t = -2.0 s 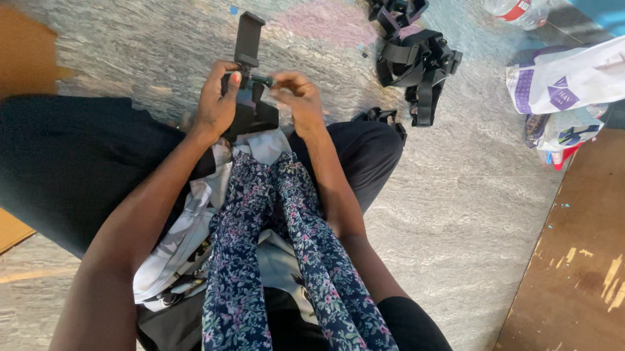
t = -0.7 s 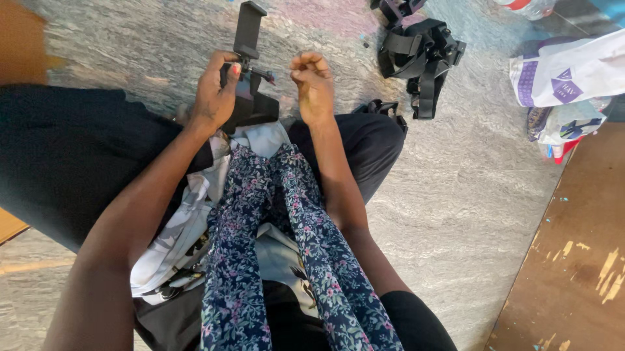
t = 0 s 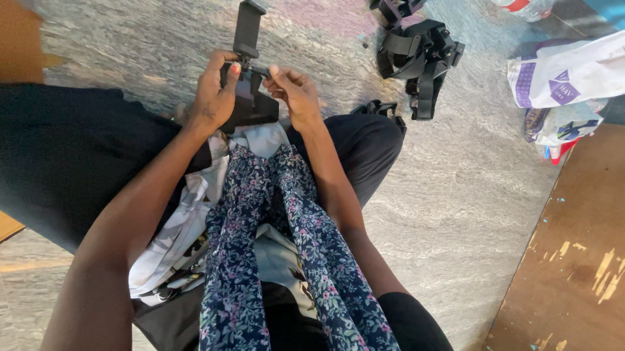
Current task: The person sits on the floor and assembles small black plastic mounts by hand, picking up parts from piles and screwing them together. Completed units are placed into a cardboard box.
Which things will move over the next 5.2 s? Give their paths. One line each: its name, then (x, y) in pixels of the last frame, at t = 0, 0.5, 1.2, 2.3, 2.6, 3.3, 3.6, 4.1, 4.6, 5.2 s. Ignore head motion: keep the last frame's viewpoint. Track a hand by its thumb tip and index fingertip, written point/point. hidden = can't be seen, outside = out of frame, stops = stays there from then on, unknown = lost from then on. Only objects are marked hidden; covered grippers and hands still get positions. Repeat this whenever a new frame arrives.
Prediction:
black head strap mount: (251, 105) (252, 105) (252, 105) (255, 112) (260, 115) (306, 81) (301, 70) (255, 74) (258, 75) (249, 75)
black phone clamp: (248, 28) (246, 27) (246, 27) (260, 31) (262, 26) outside outside outside outside outside
black thumbscrew: (262, 71) (261, 72) (260, 70) (273, 74) (279, 70) outside (360, 5) (287, 37) (289, 37) (289, 58)
left hand: (239, 65)/(236, 60) (236, 63)/(234, 58) (239, 67)/(236, 62) (246, 69)/(248, 61) (252, 66)/(254, 57) (317, 5)/outside (324, 8)/outside (261, 25)/(260, 19) (274, 29)/(260, 16) (239, 15)/(247, 18)
right hand: (277, 69)/(274, 73) (283, 70)/(286, 60) (271, 72)/(268, 76) (287, 67)/(278, 78) (305, 73)/(304, 60) (427, 68)/outside (377, 5)/(358, 17) (304, 27)/(300, 41) (303, 23)/(291, 38) (290, 39)/(290, 40)

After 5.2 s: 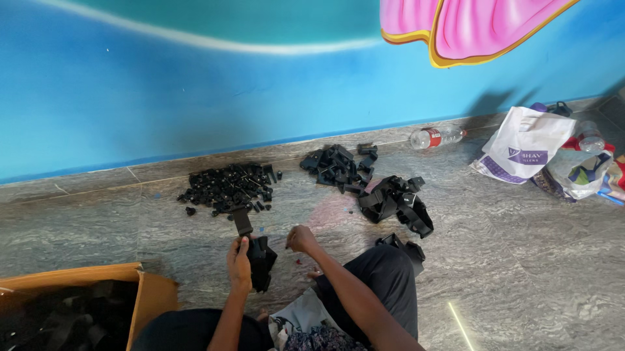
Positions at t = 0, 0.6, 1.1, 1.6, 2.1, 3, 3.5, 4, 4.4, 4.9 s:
black phone clamp: (242, 221) (263, 222) (323, 210) (325, 206) (344, 181) hidden hidden hidden hidden hidden
black head strap with phone clamp: (413, 213) (413, 213) (413, 213) (413, 213) (413, 213) (413, 213) (413, 213) (410, 219) (403, 218) (415, 171)
left hand: (244, 237)/(251, 237) (260, 240)/(263, 241) unknown
right hand: (284, 234)/(286, 235) (264, 227)/(264, 227) (324, 206)/(317, 209) (324, 199)/(319, 203) (351, 171)/(347, 171) (424, 202)/(420, 197) (420, 208)/(424, 195) (409, 207)/(420, 198) (399, 210)/(407, 206) (440, 167)/(428, 161)

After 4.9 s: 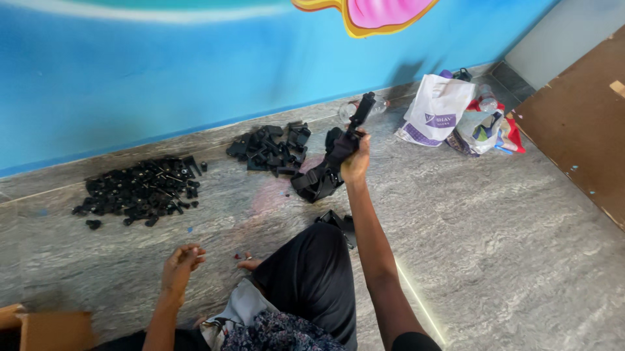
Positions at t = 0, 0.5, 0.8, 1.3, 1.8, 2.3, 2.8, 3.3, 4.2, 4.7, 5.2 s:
black head strap with phone clamp: (345, 142) (190, 255) (195, 257) (194, 272) (196, 276) (209, 271) (211, 279) (214, 286) (203, 281) (201, 280) (203, 274)
black thumbscrew: hidden hidden hidden (189, 257) (190, 259) hidden hidden hidden hidden (200, 258) (201, 253)
left hand: (194, 248)/(198, 244) (179, 239)/(177, 230) (177, 248)/(170, 240) (172, 250)/(189, 252) (171, 250)/(190, 256) (196, 260)/(185, 253) (186, 264)/(195, 253) (191, 252)/(213, 259) (186, 250)/(204, 258) (179, 252)/(192, 262) (182, 247)/(193, 261)
right hand: (367, 135)/(356, 130) (192, 228)/(187, 233) (192, 242)/(192, 243) (187, 258)/(190, 252) (191, 256)/(194, 256) (204, 244)/(218, 263) (201, 249)/(212, 258) (205, 251)/(216, 258) (207, 265)/(200, 257) (202, 251)/(207, 258) (203, 246)/(206, 253)

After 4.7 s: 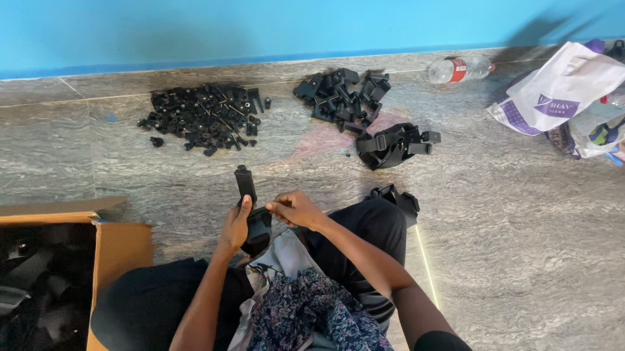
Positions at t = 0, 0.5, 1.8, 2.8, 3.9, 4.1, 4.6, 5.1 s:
black head strap with phone clamp: (256, 224) (259, 221) (294, 235) (278, 213) (269, 217) (265, 216) (247, 230) (258, 235)
black thumbscrew: (264, 209) (265, 204) (300, 208) (293, 186) (280, 194) (277, 189) (278, 166) hidden
left hand: (245, 197)/(252, 208) (249, 194)/(255, 208) (285, 197)/(290, 202) (274, 178)/(267, 176) (267, 181)/(269, 195) (248, 182)/(262, 195) (223, 201)/(242, 209) (238, 207)/(262, 218)
right hand: (270, 204)/(273, 212) (269, 198)/(271, 206) (300, 200)/(298, 196) (304, 191)/(303, 176) (286, 188)/(287, 187) (287, 184)/(288, 177) (273, 167)/(276, 160) (254, 206)/(254, 197)

